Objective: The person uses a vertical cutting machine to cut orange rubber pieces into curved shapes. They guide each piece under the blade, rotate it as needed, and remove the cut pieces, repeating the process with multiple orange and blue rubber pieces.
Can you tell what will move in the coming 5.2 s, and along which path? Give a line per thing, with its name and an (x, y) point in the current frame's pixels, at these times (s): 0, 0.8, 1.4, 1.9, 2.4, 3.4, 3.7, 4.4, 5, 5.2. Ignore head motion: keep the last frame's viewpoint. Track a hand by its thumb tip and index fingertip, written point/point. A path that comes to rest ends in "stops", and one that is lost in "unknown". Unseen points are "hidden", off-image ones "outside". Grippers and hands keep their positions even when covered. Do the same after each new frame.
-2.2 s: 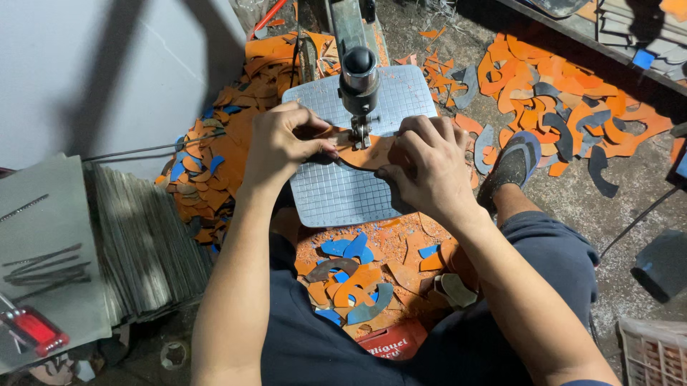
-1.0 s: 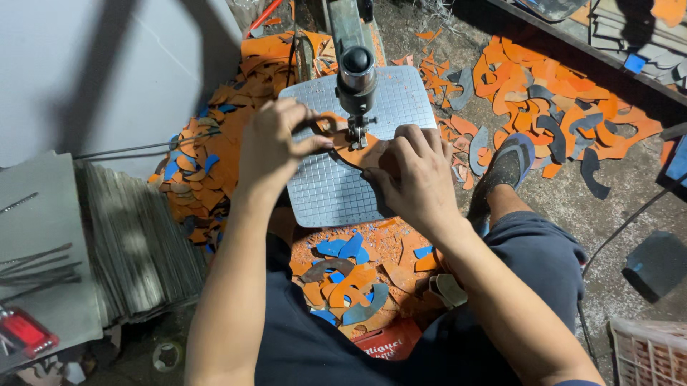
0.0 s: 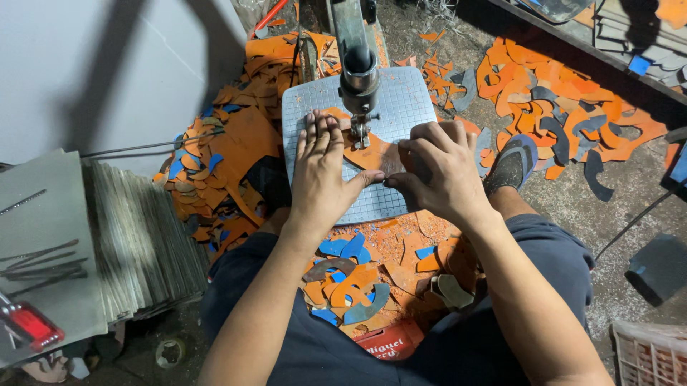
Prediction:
curved orange rubber piece: (370, 152) (368, 151) (366, 151) (367, 150) (366, 150) (368, 153) (370, 150) (370, 143) (372, 136) (373, 135)
left hand: (382, 176)/(329, 118) (372, 178)/(337, 110) (357, 176)/(349, 115) (357, 171)/(352, 115) (352, 171)/(352, 113) (406, 206)/(339, 148) (397, 177)/(340, 144) (390, 174)/(343, 144) (383, 176)/(344, 140) (382, 176)/(346, 140)
right hand: (390, 181)/(403, 145) (380, 185)/(397, 153) (366, 186)/(391, 161) (364, 184)/(388, 159) (357, 182)/(388, 164) (413, 135)/(400, 109) (386, 125)/(374, 108) (392, 126)/(373, 108) (400, 122)/(378, 102) (402, 123)/(379, 100)

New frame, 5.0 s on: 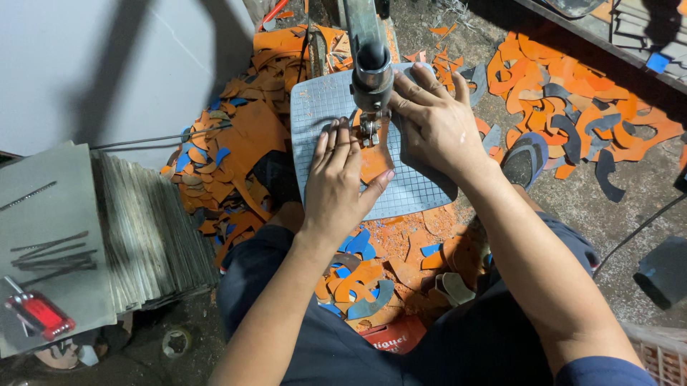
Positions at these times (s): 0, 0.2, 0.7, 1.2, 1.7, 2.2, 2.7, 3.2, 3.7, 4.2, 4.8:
curved orange rubber piece: (380, 133) (381, 132) (382, 127) (384, 123) (385, 122) (386, 119) (386, 118) (386, 115) (387, 112) (389, 108) (392, 101)
left hand: (391, 174)/(352, 136) (390, 174)/(354, 137) (386, 173)/(351, 128) (379, 174)/(352, 131) (378, 173)/(355, 127) (365, 175)/(344, 140) (365, 167)/(353, 146) (362, 164)/(354, 142) (359, 159)/(354, 139) (357, 154)/(352, 135) (357, 149)/(354, 132)
right hand: (409, 119)/(387, 98) (411, 120)/(388, 96) (414, 125)/(392, 91) (410, 123)/(396, 91) (415, 120)/(404, 90) (405, 127)/(398, 93) (400, 130)/(391, 99) (403, 128)/(394, 97) (404, 129)/(398, 97) (405, 127)/(400, 96) (407, 130)/(403, 96)

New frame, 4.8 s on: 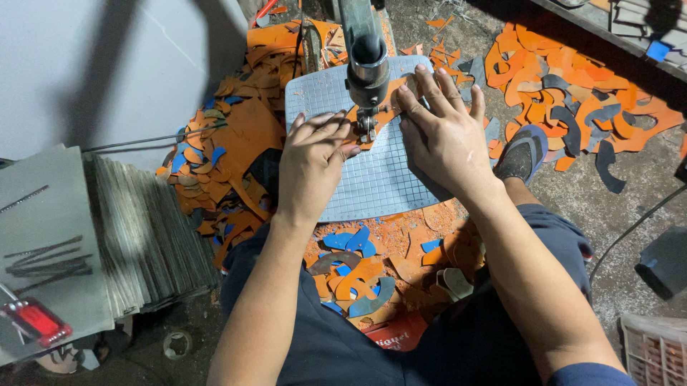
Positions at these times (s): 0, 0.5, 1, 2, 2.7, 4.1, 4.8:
curved orange rubber piece: (390, 96) (391, 93) (393, 89) (409, 66) (439, 151) hidden hidden
small orange rubber offcut: hidden hidden hidden (391, 107) (380, 191) hidden hidden
left hand: (354, 146)/(351, 129) (352, 139)/(347, 122) (353, 132)/(348, 119) (306, 80)/(295, 68) (396, 201)/(389, 171) (414, 227)/(410, 215) (396, 200)/(394, 196)
right hand: (405, 125)/(401, 91) (408, 126)/(406, 90) (409, 124)/(407, 90) (418, 106)/(421, 82) (473, 203)/(482, 172) (412, 260)/(411, 255) (528, 132)/(536, 135)

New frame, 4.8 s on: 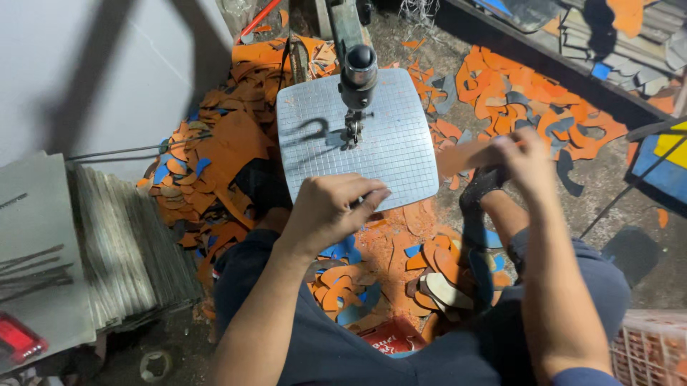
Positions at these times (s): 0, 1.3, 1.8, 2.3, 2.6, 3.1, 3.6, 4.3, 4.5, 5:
curved orange rubber strip: (468, 157) (402, 193) (396, 212) (403, 189) (380, 187) (368, 167) (368, 152) stops
left hand: (385, 193)/(382, 190) (373, 199)/(371, 185) (370, 200)/(367, 201) (381, 212)/(365, 183) (362, 213)/(360, 169) (346, 191)/(342, 167) (345, 174)/(342, 153) (345, 171)/(342, 151) (344, 169)/(343, 149) (340, 165)/(339, 147)
right hand: (496, 138)/(503, 141) (449, 182)/(448, 180) (435, 213)/(428, 224) (407, 216)/(404, 204) (398, 220)/(389, 224) (390, 173)/(386, 144) (385, 163)/(385, 136) (387, 160)/(385, 136) (387, 159)/(385, 134) (382, 162)/(389, 128)

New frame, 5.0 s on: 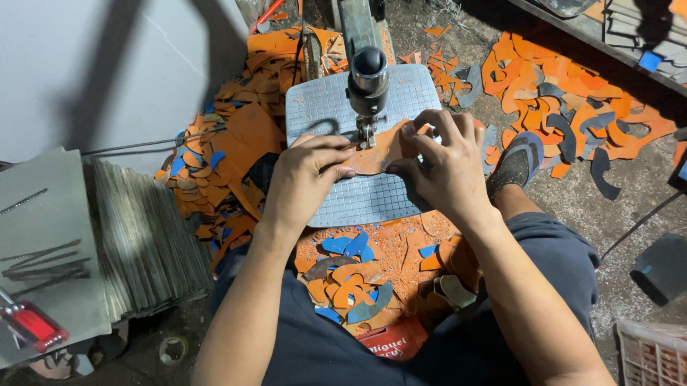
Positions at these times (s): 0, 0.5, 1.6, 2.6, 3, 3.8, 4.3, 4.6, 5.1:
left hand: (351, 170)/(350, 151) (347, 164)/(344, 135) (345, 153)/(334, 128) (383, 174)/(327, 123) (384, 177)/(330, 119) (378, 179)/(341, 103) (371, 177)/(350, 108) (369, 176)/(358, 105) (362, 172)/(355, 109)
right hand: (396, 166)/(405, 131) (401, 165)/(411, 136) (387, 168)/(404, 142) (404, 173)/(410, 130) (400, 177)/(410, 138) (385, 183)/(407, 144) (377, 183)/(404, 152) (375, 181)/(401, 154) (367, 177)/(397, 156)

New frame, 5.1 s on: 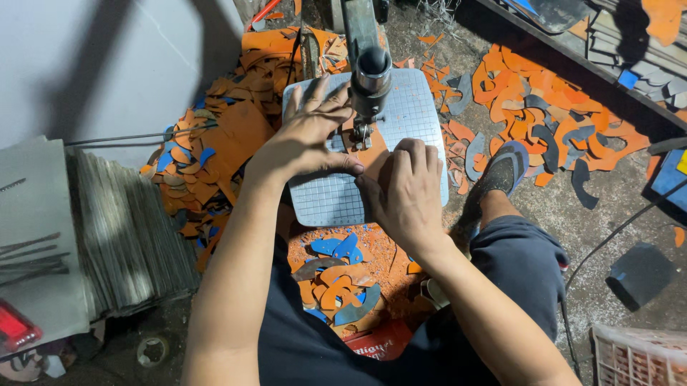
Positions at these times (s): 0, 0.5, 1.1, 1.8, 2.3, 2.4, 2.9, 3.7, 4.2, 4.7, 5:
curved orange rubber strip: (369, 151) (368, 152) (371, 153) (366, 147) (366, 141) (366, 140) (368, 136) (371, 131) (373, 128) stops
left hand: (357, 174)/(351, 111) (357, 170)/(353, 99) (392, 187)/(345, 138) (384, 191)/(347, 127) (379, 187)/(347, 115) (377, 186)/(344, 119) (372, 187)/(346, 122) (363, 179)/(343, 133) (363, 173)/(343, 138) (360, 168)/(343, 135) (359, 168)/(345, 136)
right hand: (362, 178)/(393, 159) (357, 177)/(390, 160) (401, 197)/(394, 166) (391, 157)/(381, 126) (391, 154)/(384, 125) (391, 152)/(384, 127) (393, 152)/(385, 122) (390, 149)/(382, 115) stops

